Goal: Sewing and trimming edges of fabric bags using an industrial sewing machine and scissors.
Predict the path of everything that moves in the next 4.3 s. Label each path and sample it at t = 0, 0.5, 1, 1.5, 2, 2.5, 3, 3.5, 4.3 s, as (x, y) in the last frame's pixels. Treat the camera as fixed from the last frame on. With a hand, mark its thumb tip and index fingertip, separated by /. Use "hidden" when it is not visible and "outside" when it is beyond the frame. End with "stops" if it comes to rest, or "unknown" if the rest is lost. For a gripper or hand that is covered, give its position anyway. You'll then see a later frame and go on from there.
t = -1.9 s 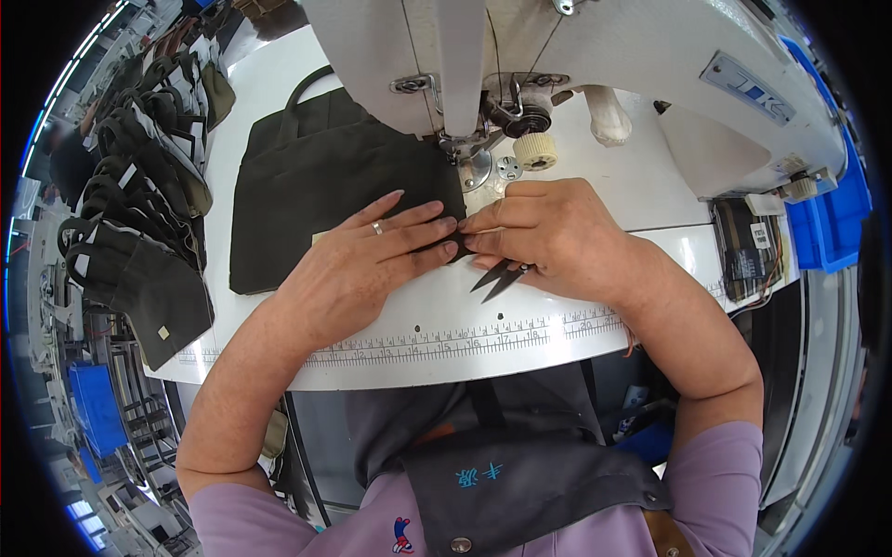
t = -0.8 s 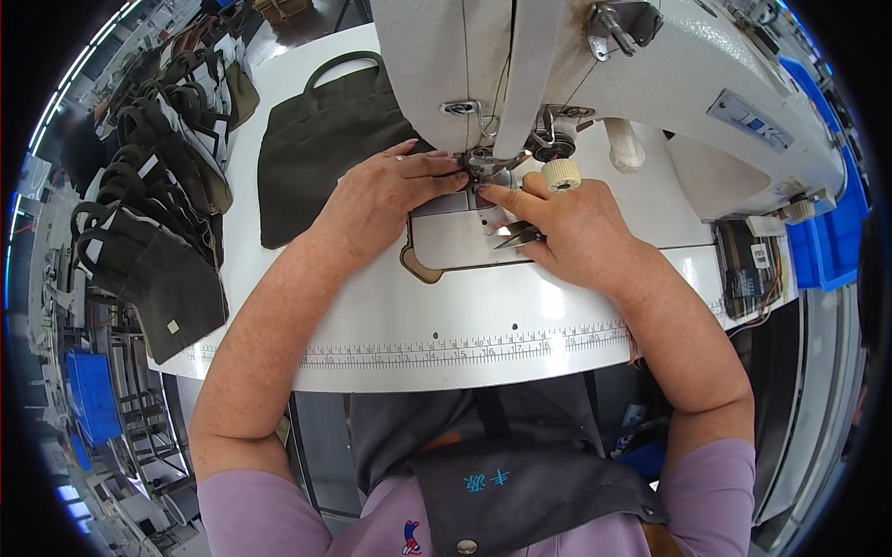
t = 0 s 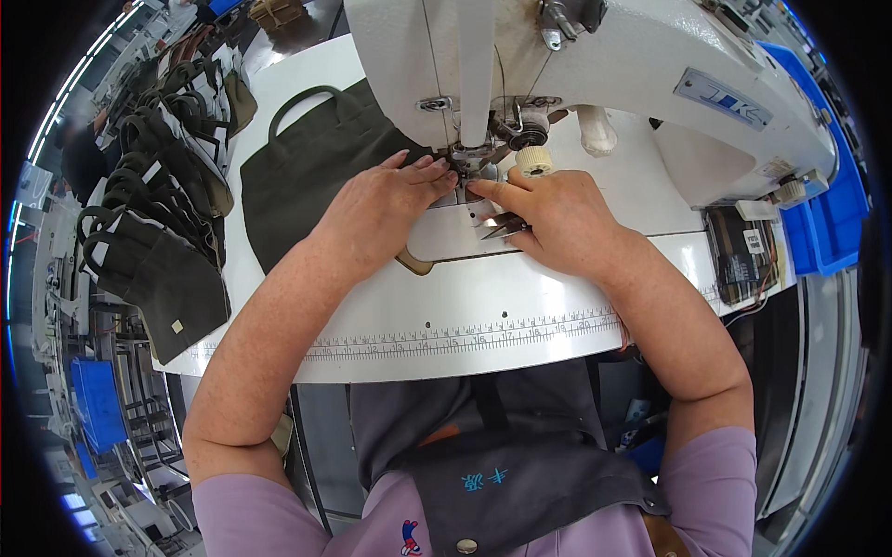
dark olive fabric bag: (339, 170) (356, 277) (366, 279) (385, 277) (389, 294) stops
thread snip scissors: (507, 224) (500, 223) (509, 218) (526, 195) (545, 412) (525, 377) (521, 377) (518, 389) (515, 431)
left hand: (410, 202)/(451, 173) (430, 235)/(456, 193) (448, 233)/(461, 185) (469, 215)/(473, 174) (481, 392)/(480, 304) (465, 401)/(454, 378) (445, 389)/(438, 378) (463, 393)/(472, 370) (468, 414)/(471, 373)
right hand: (510, 234)/(482, 186) (505, 234)/(478, 184) (511, 227)/(486, 186) (525, 204)/(514, 183) (512, 401)/(511, 384) (477, 389)/(462, 378) (473, 386)/(467, 390) (475, 393)/(486, 411) (510, 386)/(501, 376)

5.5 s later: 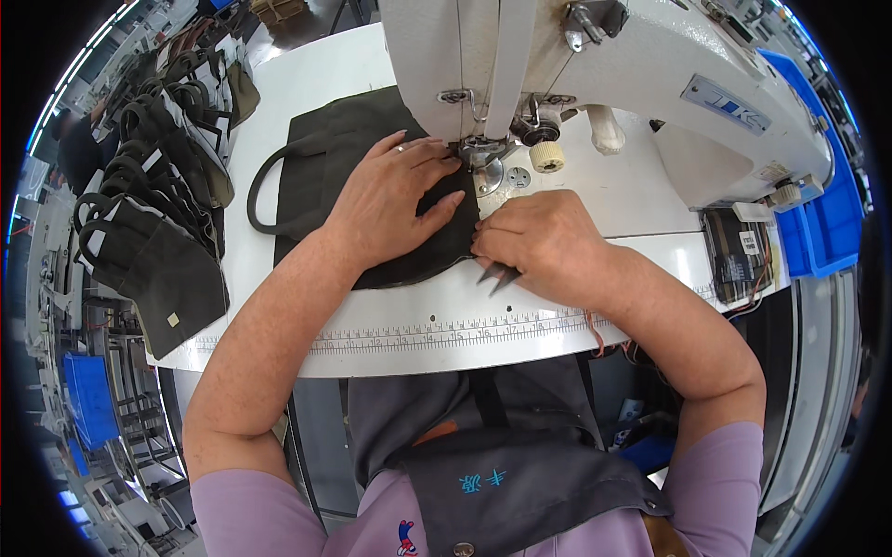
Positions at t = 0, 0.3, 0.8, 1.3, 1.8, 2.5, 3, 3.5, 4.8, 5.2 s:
dark olive fabric bag: (369, 188) (367, 161) (373, 162) (369, 142) (356, 147) (340, 165) (350, 246) (374, 279) (373, 230) (362, 186)
thread snip scissors: (500, 274) (502, 234) (519, 245) (512, 221) (512, 214) (507, 215) (508, 208) (506, 211) (510, 229) (513, 224)
left hand: (454, 198)/(453, 162) (446, 171)/(439, 152) (401, 238)/(462, 219) (415, 194)/(459, 183) (416, 194)/(458, 173) (414, 195)/(455, 165) (433, 206)/(457, 174) (475, 252)/(462, 190) (447, 258)/(462, 228) (442, 210)/(454, 185)
right hand: (496, 260)/(501, 253) (487, 230)/(486, 220) (498, 236)/(492, 220) (505, 226)/(482, 184) (508, 223)/(487, 183) (503, 218)/(485, 182) (506, 215)/(488, 177) (505, 219)/(482, 183) (510, 236)/(485, 206) (511, 227)/(487, 192)

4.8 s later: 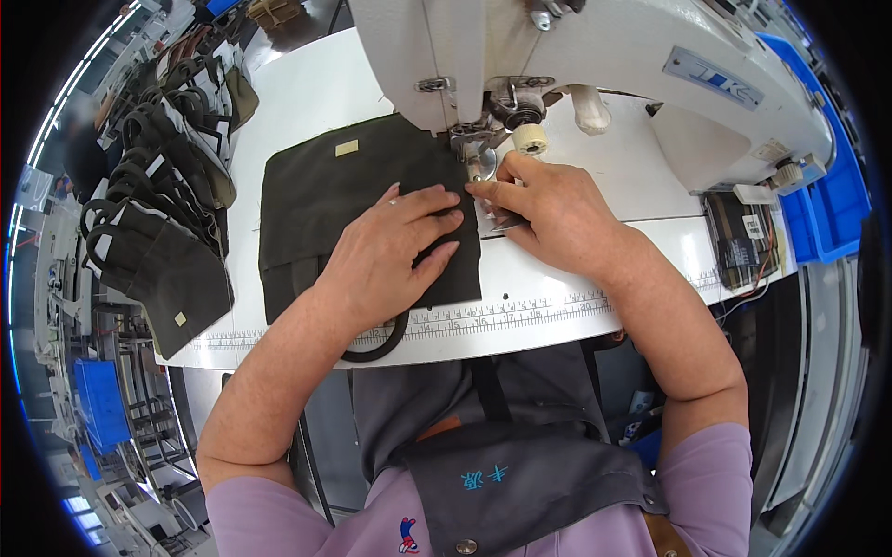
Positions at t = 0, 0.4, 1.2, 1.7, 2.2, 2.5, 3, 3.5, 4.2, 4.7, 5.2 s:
dark olive fabric bag: (368, 223) (357, 181) (358, 155) (351, 157) (365, 238) (347, 255) (205, 427) (207, 415) (240, 433) (241, 436) (251, 426)
thread snip scissors: (506, 217) (509, 213) (501, 203) (511, 201) (520, 191) (529, 185) (549, 164) (556, 161) (566, 161) (562, 163) (557, 165)
left hand: (443, 248)/(457, 218) (437, 202)/(449, 176) (438, 194)/(442, 156) (434, 197)/(436, 159) (386, 396)/(381, 338) (351, 381)/(331, 371) (120, 472)/(127, 456) (165, 440)/(166, 431) (265, 443)/(253, 456) (264, 456)/(250, 470) (266, 457)/(252, 462)
right hand: (506, 225)/(479, 196) (507, 216)/(481, 181) (496, 205)/(477, 174) (508, 207)/(486, 174) (509, 194)/(490, 168) (516, 190)/(491, 167) (528, 164)/(509, 145) (535, 160)/(516, 142) (543, 157)/(523, 140) (540, 160)/(519, 141) (536, 160)/(515, 141)

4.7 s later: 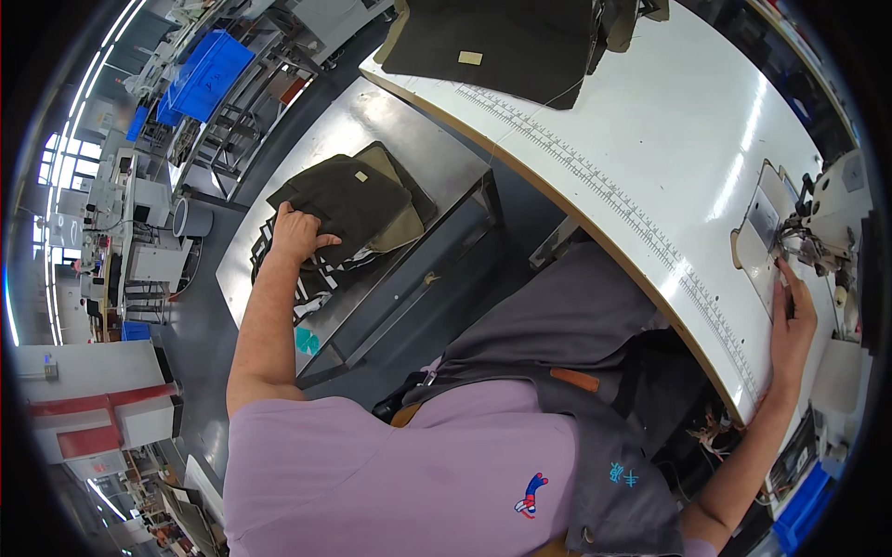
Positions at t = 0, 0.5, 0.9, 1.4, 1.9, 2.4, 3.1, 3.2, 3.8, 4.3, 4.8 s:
dark olive fabric bag: (341, 202) (361, 202) (367, 202) (346, 230) (359, 242) (359, 242) (359, 242) (359, 242) hidden hidden hidden
dark olive fabric bag: (491, 39) (491, 39) (491, 39) (491, 39) (491, 39) (497, 30) (660, 94) (674, 222) (647, 216) (654, 219) (664, 214)
thread snip scissors: (787, 302) (787, 300) (787, 303) (781, 303) (779, 302) (778, 301) (773, 294) (775, 296) (770, 296) (773, 279) (765, 272)
left hand: (337, 236)/(307, 235) (338, 239)/(318, 231) (364, 224)/(346, 197) (351, 260)/(323, 237) (469, 11)/outside outside (644, 26)/outside (729, 151)/(688, 99) (719, 285)/(746, 228) (727, 280)/(738, 248) (736, 250)/(738, 233)
right hand: (782, 285)/(782, 261) (783, 284)/(784, 260) (782, 286)/(783, 259) (776, 288)/(779, 264) (773, 297)/(779, 269) (771, 303)/(778, 269) (768, 296)/(776, 265) (768, 295)/(775, 265) (763, 290)/(782, 273) stops

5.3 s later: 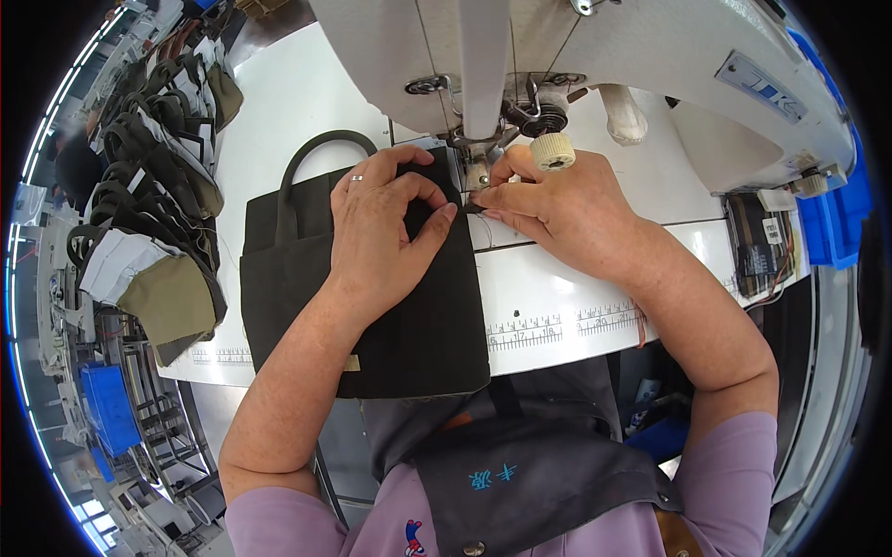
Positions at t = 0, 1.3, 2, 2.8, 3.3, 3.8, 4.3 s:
dark olive fabric bag: (365, 276) (363, 279) (369, 261) (370, 238) (369, 233) (370, 228) (369, 226)
thread snip scissors: (482, 207) (480, 207) (490, 191) (531, 185) (511, 213) (523, 191) hidden
left hand: (443, 214)/(431, 207) (445, 217)/(443, 197) (453, 225)/(454, 188) (456, 197)/(456, 161) (453, 191)/(450, 159) stops
right hand: (492, 217)/(489, 201) (493, 216)/(498, 202) (501, 199)/(493, 181) (496, 201)/(489, 170) (503, 209)/(485, 172) (509, 202)/(493, 168) (542, 97)/(527, 102)

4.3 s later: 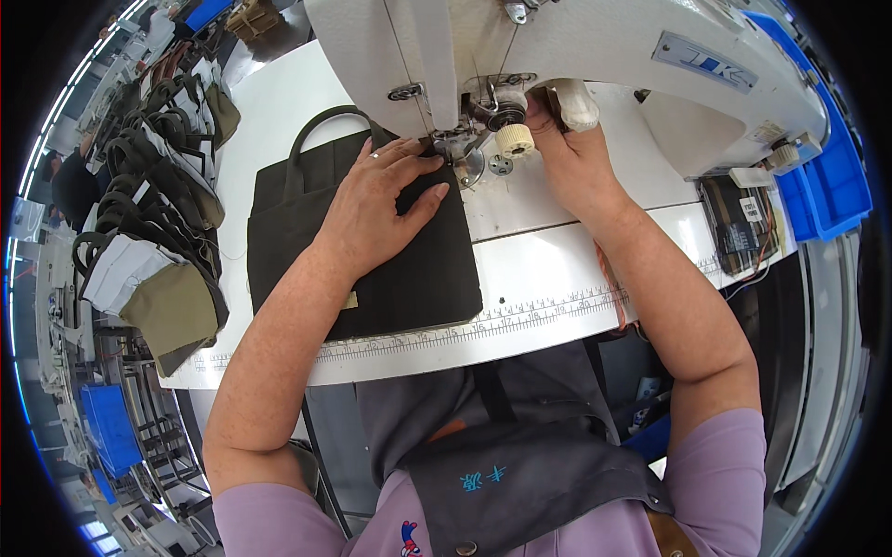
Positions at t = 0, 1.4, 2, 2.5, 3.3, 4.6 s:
dark olive fabric bag: (362, 233) (371, 231) (372, 235) (378, 237) stops
thread snip scissors: hidden (495, 176) (470, 193) (466, 196) (462, 187) (464, 185)
left hand: (440, 190)/(434, 162) (442, 309)/(454, 263) (432, 306)/(446, 257) (419, 274)/(432, 239) (377, 273)/(428, 200) (411, 302)/(455, 198)
right hand: (514, 101)/(503, 108) (493, 184)/(490, 163) (484, 194)/(475, 189) (477, 197)/(475, 188) (480, 191)/(472, 180) (492, 190)/(479, 182)

